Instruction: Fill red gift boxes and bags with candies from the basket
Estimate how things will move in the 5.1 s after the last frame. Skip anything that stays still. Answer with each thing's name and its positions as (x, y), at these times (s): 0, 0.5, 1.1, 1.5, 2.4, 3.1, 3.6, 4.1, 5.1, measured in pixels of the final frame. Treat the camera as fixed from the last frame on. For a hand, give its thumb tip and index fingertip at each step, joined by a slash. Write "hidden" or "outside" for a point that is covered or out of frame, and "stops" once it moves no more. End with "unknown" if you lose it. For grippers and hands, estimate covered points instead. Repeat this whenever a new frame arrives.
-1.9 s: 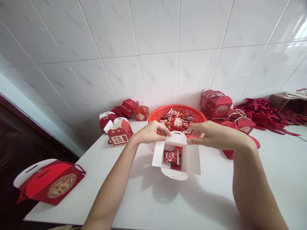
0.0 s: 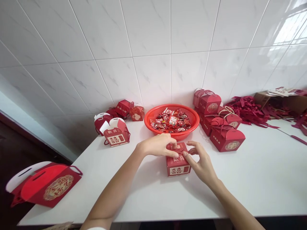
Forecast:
red gift box with double-happiness label: (178, 161) (186, 163) (268, 137) (244, 130) (293, 136) stops
red gift box with round gold emblem: (47, 185) (47, 185) (47, 185) (47, 185) (47, 185) (128, 167) (164, 159) (175, 159) (176, 163)
left hand: (181, 154)/(173, 152) (189, 157)/(184, 156) (178, 135)/(180, 134) (177, 137)/(180, 134) (166, 131)/(169, 126) unknown
right hand: (185, 151)/(186, 146) (179, 165)/(183, 149) (262, 127)/(271, 126) (233, 123)/(238, 122) (162, 213)/(152, 207) (163, 207)/(154, 200) (178, 171)/(173, 148) (181, 167)/(172, 150) (187, 145)/(188, 144)

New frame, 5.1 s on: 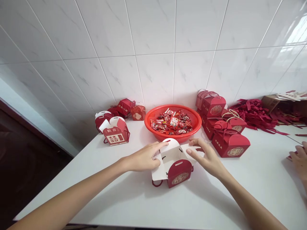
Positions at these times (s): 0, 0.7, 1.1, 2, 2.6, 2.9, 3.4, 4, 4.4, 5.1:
red gift box with round gold emblem: (175, 166) (172, 160) stops
handful of red and white wrapped candies: hidden hidden hidden hidden hidden hidden (167, 121) (175, 125) (180, 136) (181, 137)
left hand: (157, 161)/(170, 142) (160, 158)/(164, 142) (163, 133)/(164, 129) (174, 132)/(175, 128) (177, 118)/(176, 114) (174, 115)/(174, 113) (173, 114)/(174, 113) (180, 117)/(180, 114) (184, 129)/(184, 121) (174, 146)/(177, 144)
right hand: (186, 149)/(188, 147) (184, 163)/(181, 141) (186, 159)/(184, 140) (194, 145)/(192, 144) (194, 143)/(192, 144) (195, 142)/(193, 144) (195, 138)/(193, 139) (175, 133)/(179, 125) (183, 138)/(185, 128) (185, 137)/(188, 128)

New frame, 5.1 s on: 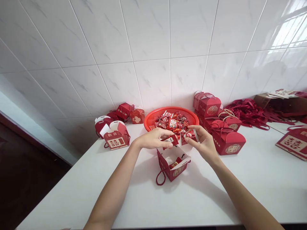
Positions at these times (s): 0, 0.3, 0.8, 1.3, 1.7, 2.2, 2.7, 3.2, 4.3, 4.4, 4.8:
red gift box with round gold emblem: (173, 164) (173, 164) (173, 164) (173, 164) (173, 164) (173, 164) (172, 161) (170, 166) (175, 167) (177, 165) (181, 165)
handful of red and white wrapped candies: (181, 137) (185, 138) (183, 134) (184, 136) (183, 136) (171, 161) (171, 161) hidden hidden hidden hidden
left hand: (175, 146)/(177, 144) (179, 139)/(180, 133) (182, 135)/(181, 130) (186, 135)/(184, 136) (183, 142)/(185, 136) (171, 131)/(172, 127) (158, 150)/(160, 145) (164, 157)/(165, 146) (176, 169)/(173, 158) (177, 167)/(174, 156) (180, 164)/(175, 151)
right hand: (185, 137)/(188, 128) (184, 139)/(187, 127) (188, 136)/(191, 134) (186, 138)/(190, 135) (186, 137)/(188, 135) (176, 151)/(176, 148) (185, 146)/(189, 145) (181, 170)/(178, 161) (181, 170)/(177, 159) unknown

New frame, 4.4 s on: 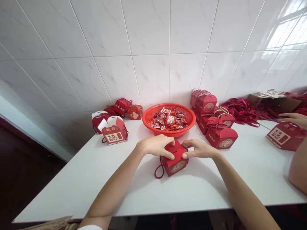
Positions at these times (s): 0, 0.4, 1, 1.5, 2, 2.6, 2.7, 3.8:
red gift box with round gold emblem: (174, 158) (177, 158) (182, 155) (183, 161) (249, 109) (235, 130) (235, 130) (238, 129)
left hand: (174, 159)/(172, 149) (177, 157)/(172, 146) (182, 142)/(185, 125) (197, 156)/(204, 132) (187, 145)/(194, 131) (176, 133)/(180, 126) (174, 130)/(177, 125) (169, 131)/(170, 128)

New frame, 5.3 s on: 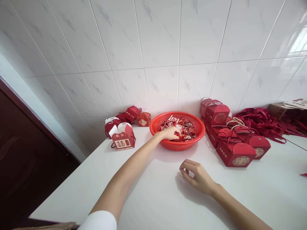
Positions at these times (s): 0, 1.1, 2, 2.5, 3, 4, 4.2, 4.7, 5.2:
red gift box with round gold emblem: (133, 113) (133, 113) (133, 113) (134, 113) (133, 109) (171, 169) (175, 172) (174, 172) (172, 177)
open red gift box with double-happiness label: (123, 137) (124, 137) (115, 135) (110, 135) stops
left hand: (176, 138)/(180, 139) (114, 135)/(115, 134) unknown
right hand: (183, 170)/(182, 175) (183, 172)/(181, 177) (182, 173)/(181, 179) (184, 171)/(182, 177) (184, 172)/(184, 179) (188, 164)/(184, 151) (184, 169)/(179, 154) (189, 164)/(186, 167) (189, 163)/(191, 173)

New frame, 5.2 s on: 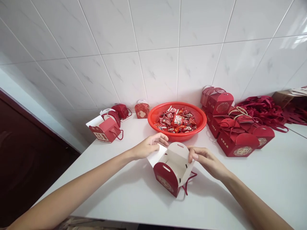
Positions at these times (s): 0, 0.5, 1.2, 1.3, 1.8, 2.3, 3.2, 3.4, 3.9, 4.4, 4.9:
left hand: (159, 151)/(168, 144) (162, 149)/(166, 149) (176, 130)/(175, 133) (178, 135)/(179, 133) (179, 133)/(183, 134) (185, 121)/(185, 117) (184, 116)/(185, 117) (183, 114)/(181, 121) (179, 118)/(184, 115) (183, 116)/(182, 111) (180, 115)/(184, 110)
right hand: (190, 156)/(192, 166) (189, 167)/(183, 156) (202, 143)/(195, 145) (201, 142)/(196, 145) (194, 147)/(192, 149) (193, 147)/(191, 149) (186, 111)/(190, 113) (186, 109)/(188, 113) (185, 113)/(188, 113) (185, 113)/(187, 115) (183, 115)/(183, 114)

